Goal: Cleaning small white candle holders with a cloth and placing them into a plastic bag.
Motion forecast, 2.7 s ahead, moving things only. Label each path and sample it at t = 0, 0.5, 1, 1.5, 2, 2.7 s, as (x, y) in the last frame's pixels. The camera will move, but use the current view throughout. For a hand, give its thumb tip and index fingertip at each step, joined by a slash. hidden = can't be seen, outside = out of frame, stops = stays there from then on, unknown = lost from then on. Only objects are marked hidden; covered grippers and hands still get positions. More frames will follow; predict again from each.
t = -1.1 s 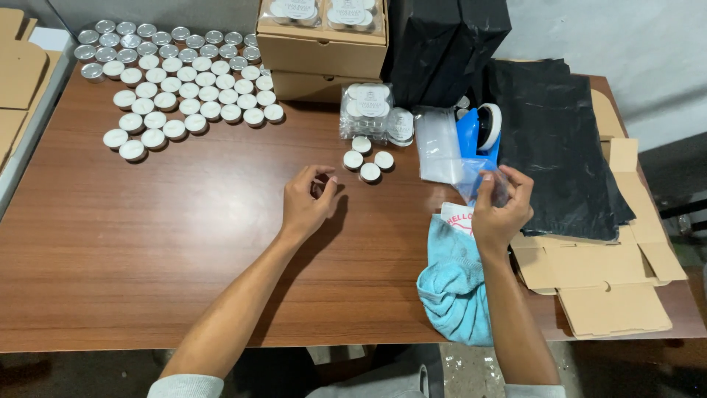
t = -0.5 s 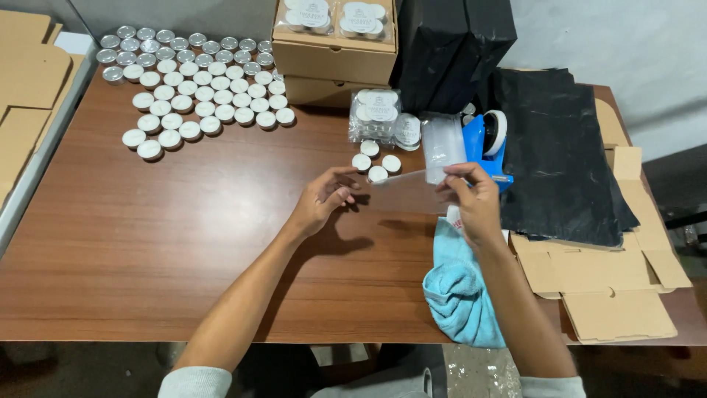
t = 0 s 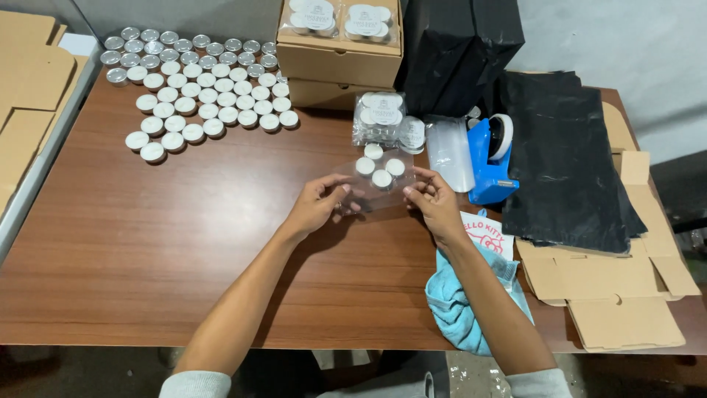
clear plastic bag: (378, 185) (377, 183) (317, 133) (344, 151) (366, 174) (376, 188)
white tealight candle: (373, 151) (373, 151) (373, 151) (388, 162) (406, 169) (406, 169)
white tealight candle: (365, 166) (365, 166) (365, 166) (378, 176) (397, 186) (397, 186)
white tealight candle: (395, 167) (395, 167) (395, 167) (411, 174) (424, 184) (429, 180)
white tealight candle: (381, 178) (381, 178) (381, 178) (398, 188) (413, 198) (420, 182)
left hand: (349, 187)/(359, 181) (347, 187)/(349, 182) (302, 155)/(301, 148) (322, 167)/(321, 162) (343, 183)/(341, 179) (351, 194)/(350, 197)
right hand: (406, 190)/(413, 169) (412, 184)/(419, 183) (382, 200)/(384, 166) (379, 207)/(375, 175) (402, 207)/(428, 198) (427, 193)/(430, 173)

